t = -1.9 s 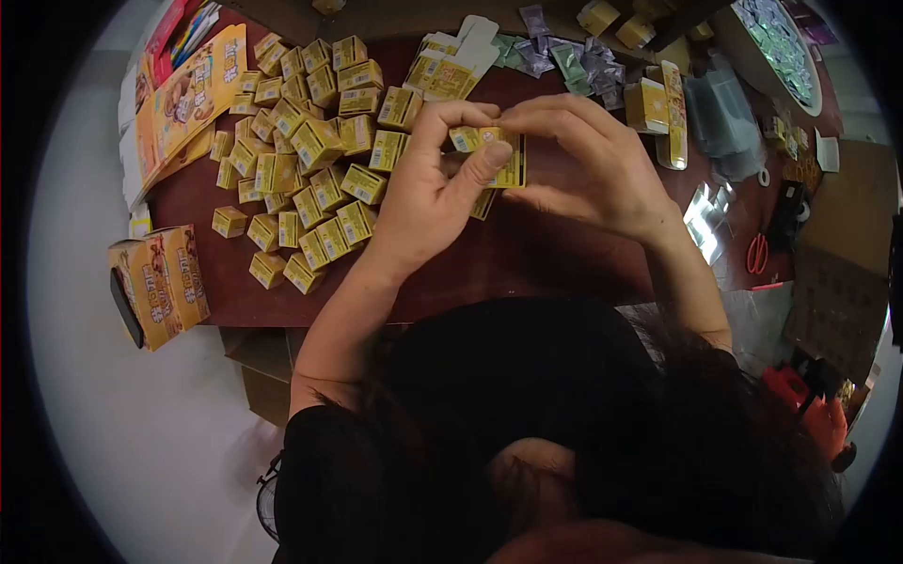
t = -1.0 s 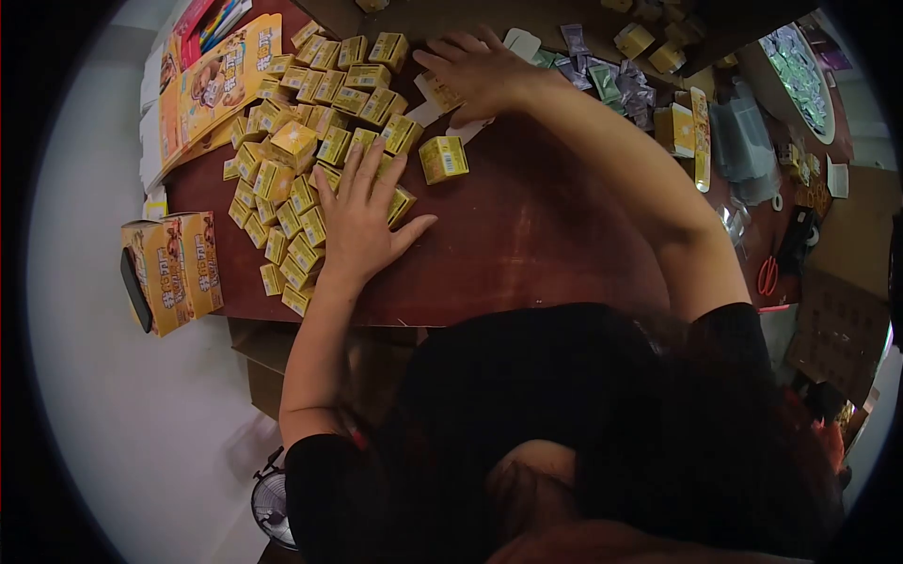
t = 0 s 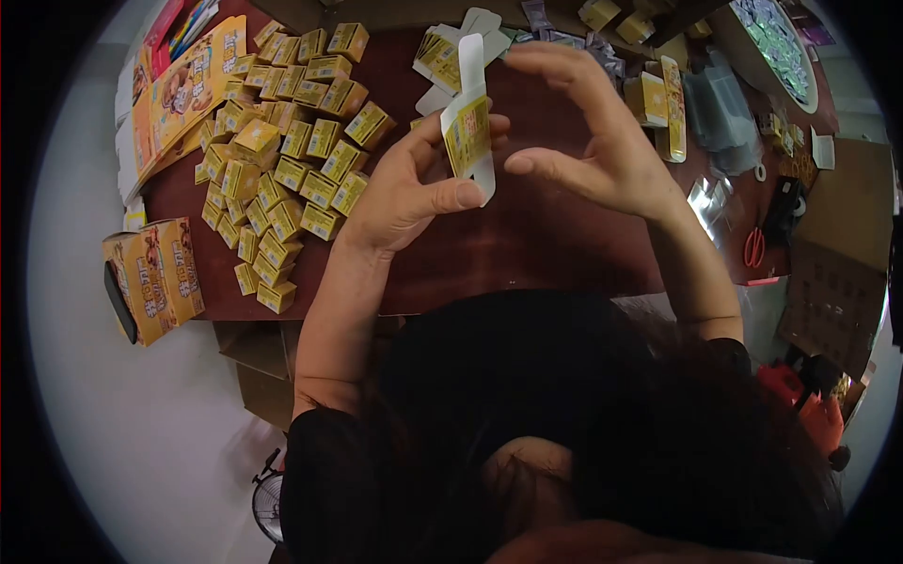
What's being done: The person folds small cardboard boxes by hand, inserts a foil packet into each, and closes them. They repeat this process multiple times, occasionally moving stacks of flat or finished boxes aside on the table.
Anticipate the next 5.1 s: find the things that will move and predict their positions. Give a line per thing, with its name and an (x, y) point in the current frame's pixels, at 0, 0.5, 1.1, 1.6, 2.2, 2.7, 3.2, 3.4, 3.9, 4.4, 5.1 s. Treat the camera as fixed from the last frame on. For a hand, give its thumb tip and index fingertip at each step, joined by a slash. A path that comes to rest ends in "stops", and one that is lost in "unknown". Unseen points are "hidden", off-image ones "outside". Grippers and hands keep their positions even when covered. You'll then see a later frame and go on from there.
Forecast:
small yellow box: (467, 130) (505, 178) (505, 146) (516, 150) (516, 157) (469, 123) (469, 95) (480, 111) (499, 122) (504, 135) (494, 134)
green foil packet: hidden hidden (582, 58) (582, 58) (582, 58) (571, 56) (526, 69) (512, 93) (500, 104) hidden hidden
left hand: (484, 192)/(485, 105) (494, 219)/(508, 147) (503, 184)/(498, 126) (503, 155)/(470, 100) (507, 158)/(478, 102) (443, 136)/(425, 98) (475, 132)/(443, 81) (491, 141)/(457, 83) (502, 154)/(457, 77) (514, 177)/(487, 95) (499, 163)/(446, 58)
right hand: (516, 170)/(513, 62) (556, 212)/(539, 173) (521, 180)/(513, 112) (533, 162)/(530, 128) (530, 145)/(529, 128) (559, 68)/(575, 45) (562, 71)/(557, 53) (520, 95)/(514, 75) (518, 139)/(506, 83) (520, 146)/(514, 100) (499, 109)/(499, 102)

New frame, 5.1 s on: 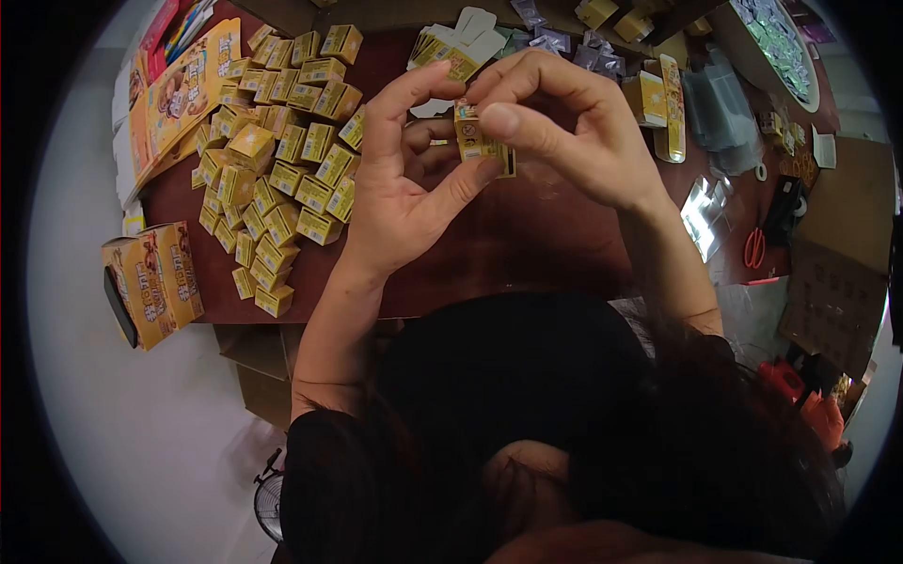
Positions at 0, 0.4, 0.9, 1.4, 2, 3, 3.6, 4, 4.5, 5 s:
small yellow box: (484, 141) (480, 142) (421, 176) (284, 152) stops
small yellow box: hidden hidden hidden (440, 61) (457, 106) (503, 149) (511, 154) (476, 132) (447, 115) (483, 139)
purple foil packet: hidden hidden hidden hidden hidden (564, 58) (564, 58) (560, 55) (514, 51) (486, 114)
left hand: (490, 170)/(434, 62) (492, 173)/(435, 69) (423, 211)/(400, 148) (306, 164)/(275, 130) (392, 96)/(461, 73) (512, 168)/(471, 105) (518, 168)/(479, 98) (488, 155)/(461, 86) (455, 134)/(418, 83) (479, 161)/(447, 86)
right hand: (488, 115)/(489, 107) (482, 107)/(482, 90) (452, 225)/(420, 135) (424, 94)/(467, 25) (478, 165)/(471, 47) (526, 152)/(512, 103) (524, 139)/(520, 119) (529, 71)/(539, 32) (544, 62)/(538, 46) (532, 136)/(518, 66)

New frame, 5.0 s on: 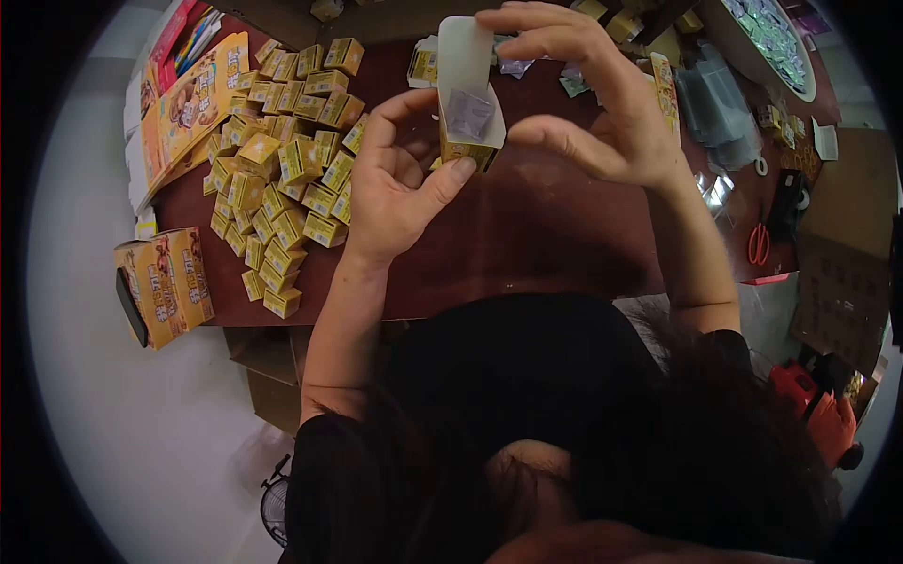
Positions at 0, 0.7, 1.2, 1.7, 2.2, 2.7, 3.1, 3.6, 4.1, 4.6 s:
small yellow box: (427, 144) (427, 144) (427, 144) (427, 144) (427, 144) (427, 140) (383, 165) hidden hidden hidden
small yellow box: (470, 138) (476, 165) (474, 155) (443, 162) (283, 89) (297, 91) stops
small yellow box: hidden hidden hidden hidden hidden (436, 63) (442, 76) (471, 135) (491, 135) (484, 142)
left hand: (467, 160)/(435, 91) (480, 185)/(441, 127) (471, 172)/(440, 116) (439, 199)/(408, 133) (290, 108)/(264, 85) (445, 166)/(445, 129) (399, 161)/(394, 141) (456, 146)/(473, 96) (495, 180)/(478, 123) (479, 152)/(439, 100)
right hand: (512, 132)/(493, 67) (502, 172)/(497, 132) (481, 148)/(472, 114) (453, 195)/(427, 128) (426, 129)/(439, 45) (435, 97)/(436, 34) (446, 72)/(441, 34) (526, 171)/(498, 22) (504, 187)/(484, 96) (505, 146)/(497, 113)

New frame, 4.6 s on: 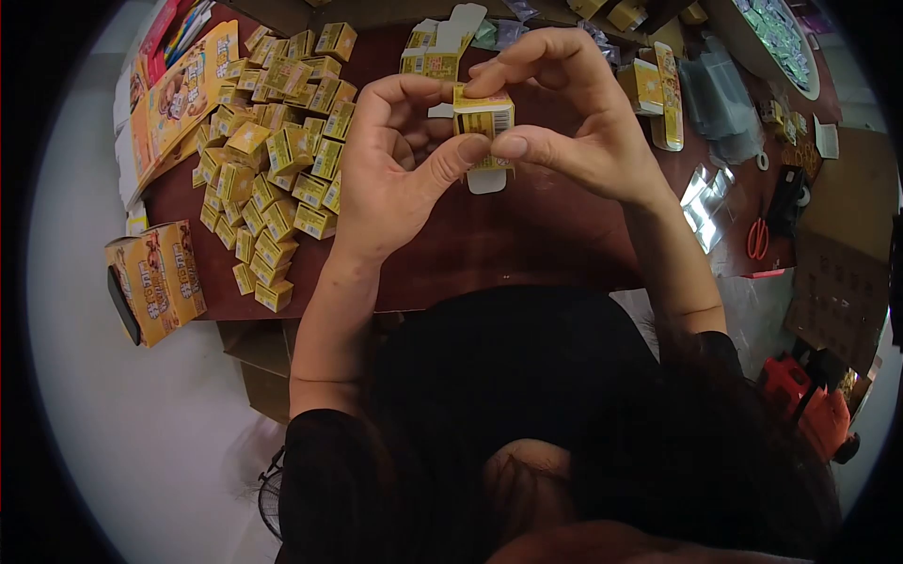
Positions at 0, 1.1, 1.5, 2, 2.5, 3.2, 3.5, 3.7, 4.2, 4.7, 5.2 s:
small yellow box: (484, 130) (440, 135) (448, 118) (448, 107) (466, 116) (479, 143) (472, 139) (454, 145) (430, 152) (274, 98) (284, 78)
purple foil packet: hidden hidden (541, 46) (447, 66) (461, 108) hidden hidden hidden hidden hidden hidden
small yellow box: hidden hidden hidden hidden hidden hidden hidden hidden hidden (411, 73) (429, 95)
left hand: (478, 140)/(435, 85) (450, 144)/(429, 91) (444, 130)/(429, 90) (454, 139)/(423, 95) (463, 144)/(418, 83) (478, 165)/(430, 86) (470, 164)/(429, 90) (455, 164)/(425, 103) (406, 196)/(372, 131) (275, 121)/(239, 103) (317, 93)/(277, 66)
right hand: (507, 135)/(498, 99) (543, 40)/(539, 31) (551, 46)/(546, 35) (467, 85)/(467, 63) (475, 150)/(473, 81) (481, 149)/(481, 113) (470, 117)/(464, 99) (467, 166)/(448, 102) (433, 204)/(393, 114) (409, 97)/(415, 12) (433, 80)/(420, 46)

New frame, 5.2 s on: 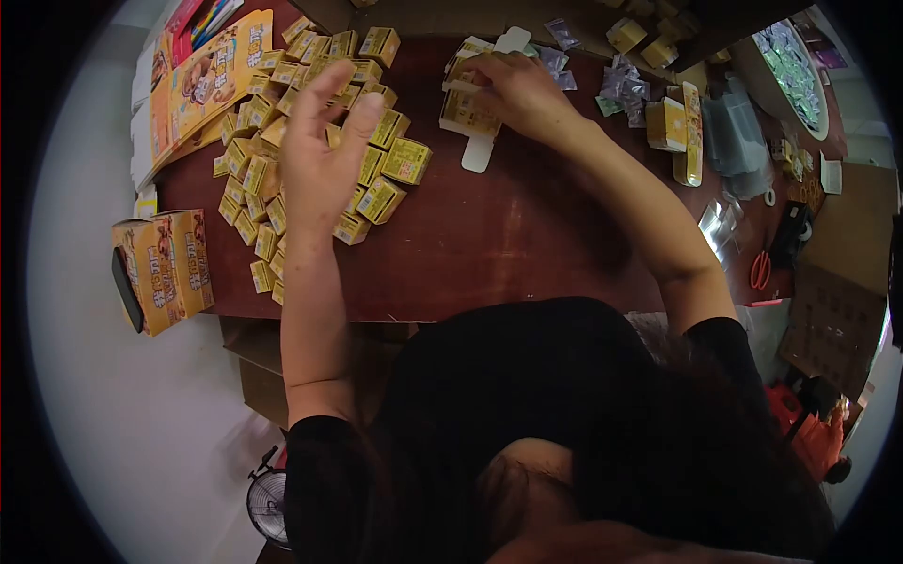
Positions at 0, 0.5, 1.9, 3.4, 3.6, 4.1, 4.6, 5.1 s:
small yellow box: (471, 113) (526, 168) (537, 177) (518, 176) (516, 162) (530, 179) (532, 172) (527, 170)
purple foil packet: hidden hidden hidden (528, 159) (513, 142) (535, 161) hidden hidden
left hand: (379, 97)/(333, 62) (517, 181)/(530, 132) (531, 193)/(499, 126) (515, 197)/(503, 134) (517, 195)/(495, 120) (531, 210)/(510, 139) (536, 192)/(488, 124) (530, 188)/(504, 122)
right hand: (477, 99)/(468, 63) (580, 186)/(571, 60) (546, 145)/(545, 133) (558, 183)/(542, 160) (552, 197)/(562, 117) (552, 191)/(534, 131) (552, 183)/(553, 148) (543, 146)/(530, 126)

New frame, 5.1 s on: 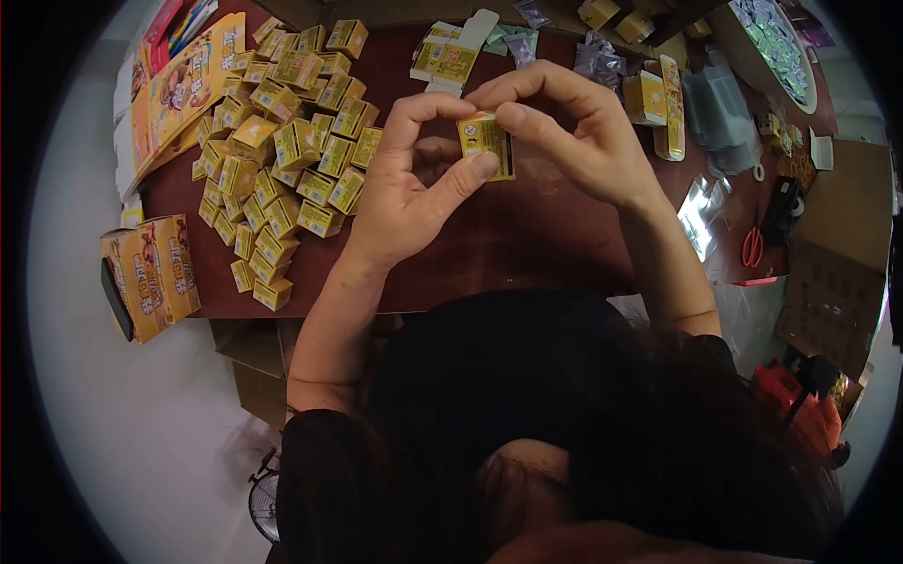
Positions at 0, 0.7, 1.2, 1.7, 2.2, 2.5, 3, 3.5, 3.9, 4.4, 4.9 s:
small yellow box: (485, 145) (375, 56) (398, 49) stops
small yellow box: hidden (439, 60) (471, 110) (473, 126) (491, 132) (491, 133) (485, 135) (483, 132) (486, 130) (450, 115) (421, 101)
left hand: (491, 164)/(460, 99) (370, 73)/(361, 41) (439, 94)/(452, 72) (494, 172)/(470, 94) (506, 175)/(475, 100) (488, 170)/(474, 103) (486, 151)/(440, 82) (489, 156)/(454, 88) (485, 147)/(455, 86) (446, 133)/(419, 98) (428, 128)/(392, 88)
right hand: (500, 119)/(488, 101) (425, 81)/(442, 16) (498, 95)/(468, 50) (508, 172)/(496, 48) (503, 169)/(491, 88) (516, 143)/(500, 84) (506, 136)/(501, 92) (489, 131)/(492, 113) (500, 110)/(501, 96) (519, 57)/(536, 28) (538, 71)/(525, 46)

